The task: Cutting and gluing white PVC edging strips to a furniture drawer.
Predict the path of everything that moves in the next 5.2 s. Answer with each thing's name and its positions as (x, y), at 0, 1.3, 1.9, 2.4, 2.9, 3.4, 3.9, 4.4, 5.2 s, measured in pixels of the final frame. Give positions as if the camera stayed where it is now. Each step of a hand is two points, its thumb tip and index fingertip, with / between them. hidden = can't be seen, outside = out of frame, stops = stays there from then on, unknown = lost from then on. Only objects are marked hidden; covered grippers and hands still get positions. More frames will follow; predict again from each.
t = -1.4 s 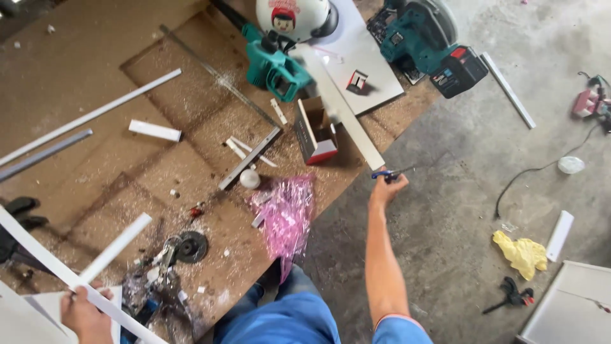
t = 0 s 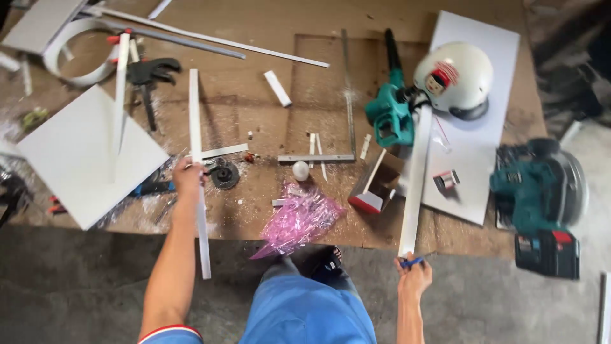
blue-handled scissors: (411, 262) hidden hidden (333, 130) (301, 162) (226, 161) (186, 126) (168, 146) (158, 136)
flexible white PVC edging strip: (119, 103) (119, 103) (146, 96) (132, 100) (139, 100) (161, 90) (175, 100) (151, 108) (157, 111)
long narrow white edging strip: (199, 172) (139, 123) stops
long wide white PVC bar: (415, 182) hidden hidden (291, 106) (271, 94) (147, 34) (14, 28) stops
left hand: (199, 164)/(199, 162) (148, 153)/(137, 142) (156, 145)/(141, 138) (142, 154)/(139, 150) (136, 170)/(136, 168) (127, 164)/(130, 161) (121, 144)/(132, 137) (116, 133)/(128, 124) (117, 137)/(131, 127)

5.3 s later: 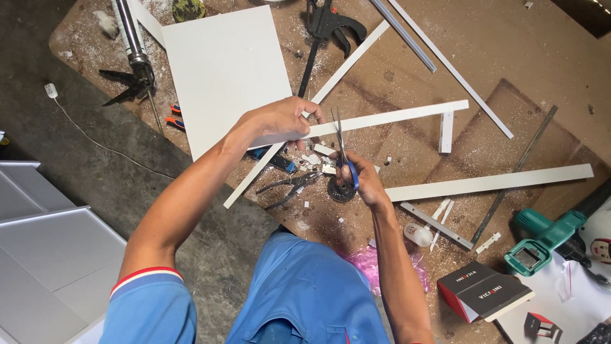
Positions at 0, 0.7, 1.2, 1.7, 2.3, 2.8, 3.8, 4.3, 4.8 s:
blue-handled scissors: (345, 158) (339, 161) (350, 155) (349, 152) (326, 166) (317, 175) (293, 133) (287, 128) (294, 129)
flexible white PVC edging strip: (357, 123) (353, 130) (299, 133) (326, 117) (300, 91) (293, 95) (286, 48) (286, 45) (295, 50)
left hand: (306, 132)/(321, 127) (315, 133)/(326, 133) (313, 115)/(320, 115) (325, 130)/(325, 129) (307, 125)/(306, 116) (299, 131)/(300, 132) (283, 83)/(283, 86) (279, 78)/(281, 82) (289, 82)/(289, 86)
right hand: (339, 170)/(332, 159) (326, 172)/(327, 165) (336, 162)/(339, 157) (328, 159)/(337, 149) (321, 184)/(315, 163) (311, 191)/(305, 170) (280, 139)/(285, 130) (272, 133)/(281, 123) (276, 130)/(288, 123)

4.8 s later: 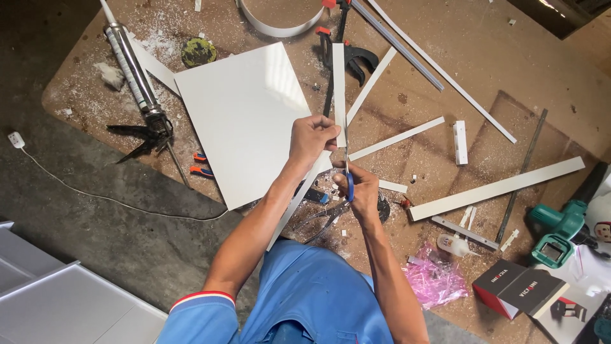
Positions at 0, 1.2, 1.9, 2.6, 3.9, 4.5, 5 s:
blue-handled scissors: (347, 171) (354, 173) (354, 179) (353, 184) (358, 197) (359, 202) (363, 197)
flexible white PVC edging strip: (339, 95) (348, 107) (349, 118) (355, 122) (359, 142) (360, 152) (364, 162)
left hand: (338, 126)/(338, 130) (347, 138)/(345, 139) (346, 120)/(345, 131) (351, 124)/(349, 136) (358, 117)/(357, 129) (359, 128)/(353, 143) (364, 139)/(357, 152)
right hand: (333, 176)/(336, 164) (340, 170)/(343, 163) (339, 172)/(342, 166) (337, 171)/(344, 159) (344, 174)/(347, 172) (345, 175)/(348, 174) (348, 173)/(352, 174)

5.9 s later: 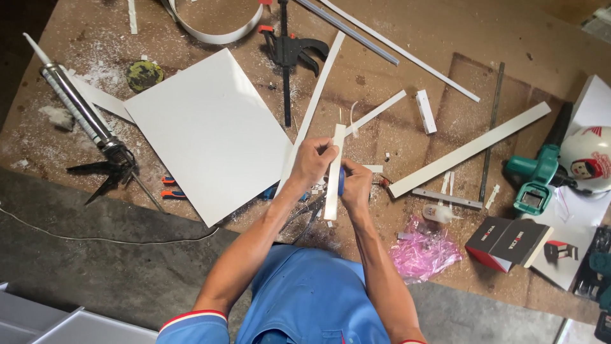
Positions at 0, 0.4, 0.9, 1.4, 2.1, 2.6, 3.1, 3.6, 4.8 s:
blue-handled scissors: (341, 178) (357, 177) hidden hidden hidden hidden hidden hidden hidden
flexible white PVC edging strip: (335, 172) (340, 170) (421, 199) outside outside outside outside outside outside
left hand: (335, 148)/(330, 161) (340, 151)/(341, 160) (411, 185)/(410, 184) outside outside outside outside outside outside
right hand: (331, 166)/(329, 164) (344, 182)/(378, 177) (403, 242)/(408, 221) outside outside outside outside outside outside

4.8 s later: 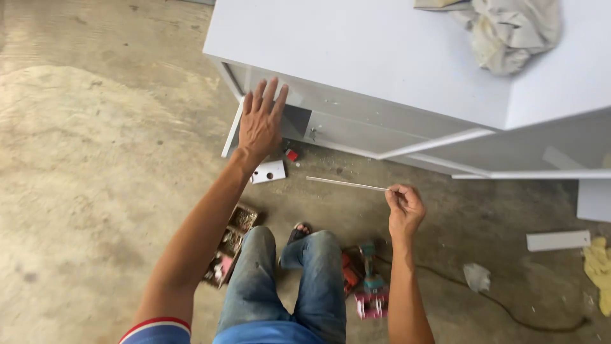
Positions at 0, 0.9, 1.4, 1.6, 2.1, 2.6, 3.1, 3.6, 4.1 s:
flexible white PVC edging strip: (349, 183) (333, 165) (331, 166) (329, 155) (336, 140) (331, 144) stops
white drawer: (348, 107) (347, 104) (343, 111) (339, 132) (330, 147) (334, 145) (334, 147) (332, 145) (332, 141)
left hand: (271, 122)/(282, 88) (277, 102)/(279, 95) (272, 115)/(277, 107) (269, 133)/(270, 130) (296, 141)/(312, 105) (296, 141)/(311, 118) (298, 134)/(308, 118) (296, 132)/(306, 117) (297, 129)/(311, 115)
right hand: (388, 192)/(392, 190) (361, 177)/(363, 177) (359, 176)/(360, 176) (358, 169)/(360, 170) (367, 153)/(368, 155) (365, 151)/(364, 154) (356, 150)/(369, 155) (297, 143)/(320, 138) (292, 144)/(314, 138)

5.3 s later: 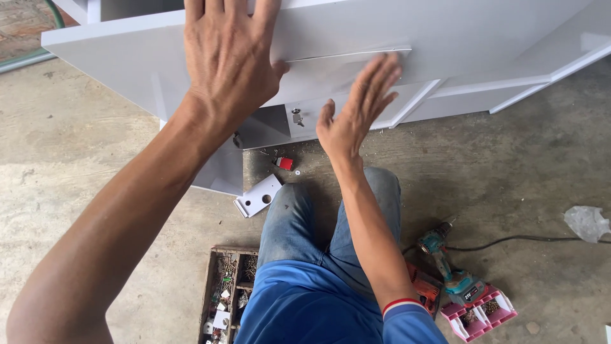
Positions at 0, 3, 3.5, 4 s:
flexible white PVC edging strip: (346, 55) (351, 34) (354, 34) (357, 31)
right hand: (336, 100)/(381, 62) (318, 74)/(367, 37) (299, 93)/(311, 45) (306, 91)/(307, 44)

